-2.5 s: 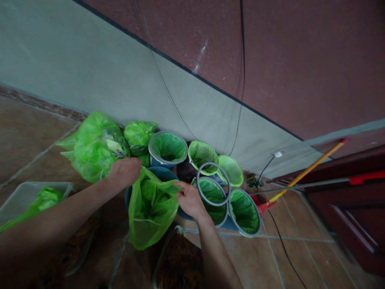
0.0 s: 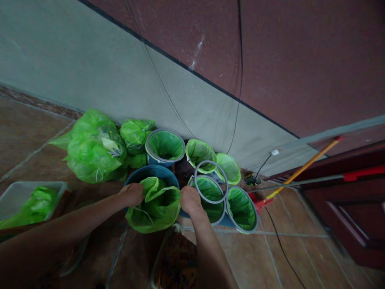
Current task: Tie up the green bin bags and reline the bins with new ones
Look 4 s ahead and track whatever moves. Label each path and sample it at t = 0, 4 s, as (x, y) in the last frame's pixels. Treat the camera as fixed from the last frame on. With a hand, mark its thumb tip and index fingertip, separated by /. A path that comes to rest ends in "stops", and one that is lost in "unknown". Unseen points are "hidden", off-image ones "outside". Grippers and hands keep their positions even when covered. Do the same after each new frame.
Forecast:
left hand: (143, 196)/(139, 195) (149, 195)/(146, 200)
right hand: (184, 196)/(182, 196) (167, 193)/(165, 193)

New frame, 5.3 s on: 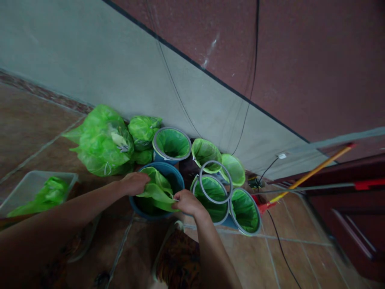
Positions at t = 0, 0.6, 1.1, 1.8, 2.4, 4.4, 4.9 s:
filled green drawstring bin bag: (156, 191) (158, 191) (156, 191) (157, 189) (157, 189) (157, 196) (157, 200)
left hand: (142, 187)/(144, 189) (151, 189)/(153, 191) (152, 187)/(161, 183) (149, 191)/(160, 185) (166, 159)/(175, 146) (176, 175)/(172, 182) (179, 184)/(176, 193)
right hand: (174, 208)/(173, 207) (164, 204)/(165, 192) (163, 202)/(159, 200) (168, 193)/(163, 189) (193, 166)/(193, 159) (173, 169)/(170, 176) (178, 166)/(177, 164)

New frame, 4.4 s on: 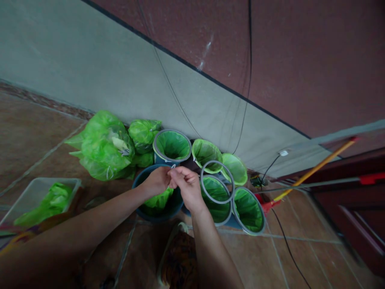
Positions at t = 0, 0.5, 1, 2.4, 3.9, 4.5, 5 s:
left hand: (176, 176)/(172, 183) (180, 186)/(177, 194) (175, 181)/(173, 191) (169, 183)/(173, 185) (171, 172)/(168, 179) (172, 183)/(176, 182) (175, 178)/(173, 186)
right hand: (172, 171)/(170, 178) (178, 168)/(176, 165) (173, 176)/(169, 177) (171, 188)/(166, 186) (178, 178)/(176, 185) (173, 174)/(175, 186) (179, 167)/(174, 173)

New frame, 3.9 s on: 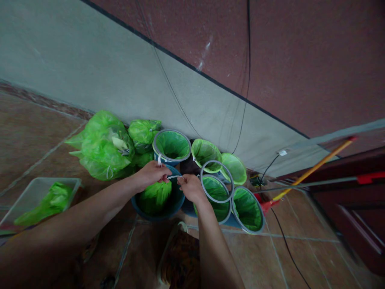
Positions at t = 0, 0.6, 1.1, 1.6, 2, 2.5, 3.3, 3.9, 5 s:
left hand: (171, 172)/(168, 179) (172, 182)/(176, 181) (175, 177)/(173, 185) (173, 176)/(174, 182) (174, 177)/(173, 176) (173, 176)/(171, 175) (170, 174)/(177, 172) (172, 176)/(174, 177) (159, 190)/(159, 194)
right hand: (178, 177)/(176, 184) (173, 173)/(175, 185) (179, 166)/(174, 172) (173, 171)/(169, 175) (172, 173)/(170, 172) (173, 178)/(171, 180) (174, 176)/(168, 178) (172, 176)/(171, 181) (178, 177)/(173, 178)

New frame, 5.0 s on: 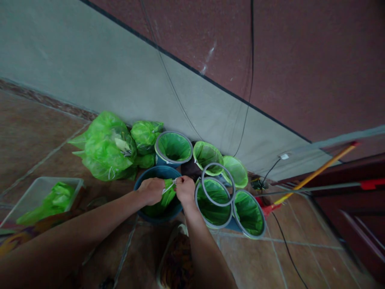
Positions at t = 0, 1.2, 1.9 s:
filled green drawstring bin bag: (161, 201) (158, 199) (153, 201)
left hand: (161, 192)/(161, 196) (175, 169)/(175, 172) (170, 174)/(173, 168)

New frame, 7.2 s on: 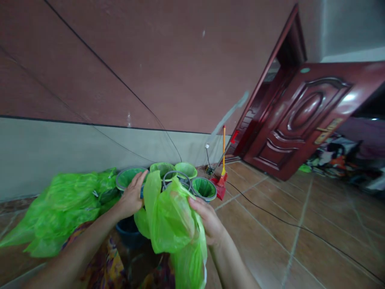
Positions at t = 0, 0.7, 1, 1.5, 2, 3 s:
empty green bin liner: (174, 225) (188, 230) (185, 224) (166, 199) (159, 203) (155, 201)
right hand: (187, 199)/(177, 197) (206, 198)/(198, 199) (220, 195)/(215, 194) (209, 227)/(206, 222) (191, 206)/(190, 202) (202, 191)/(200, 188)

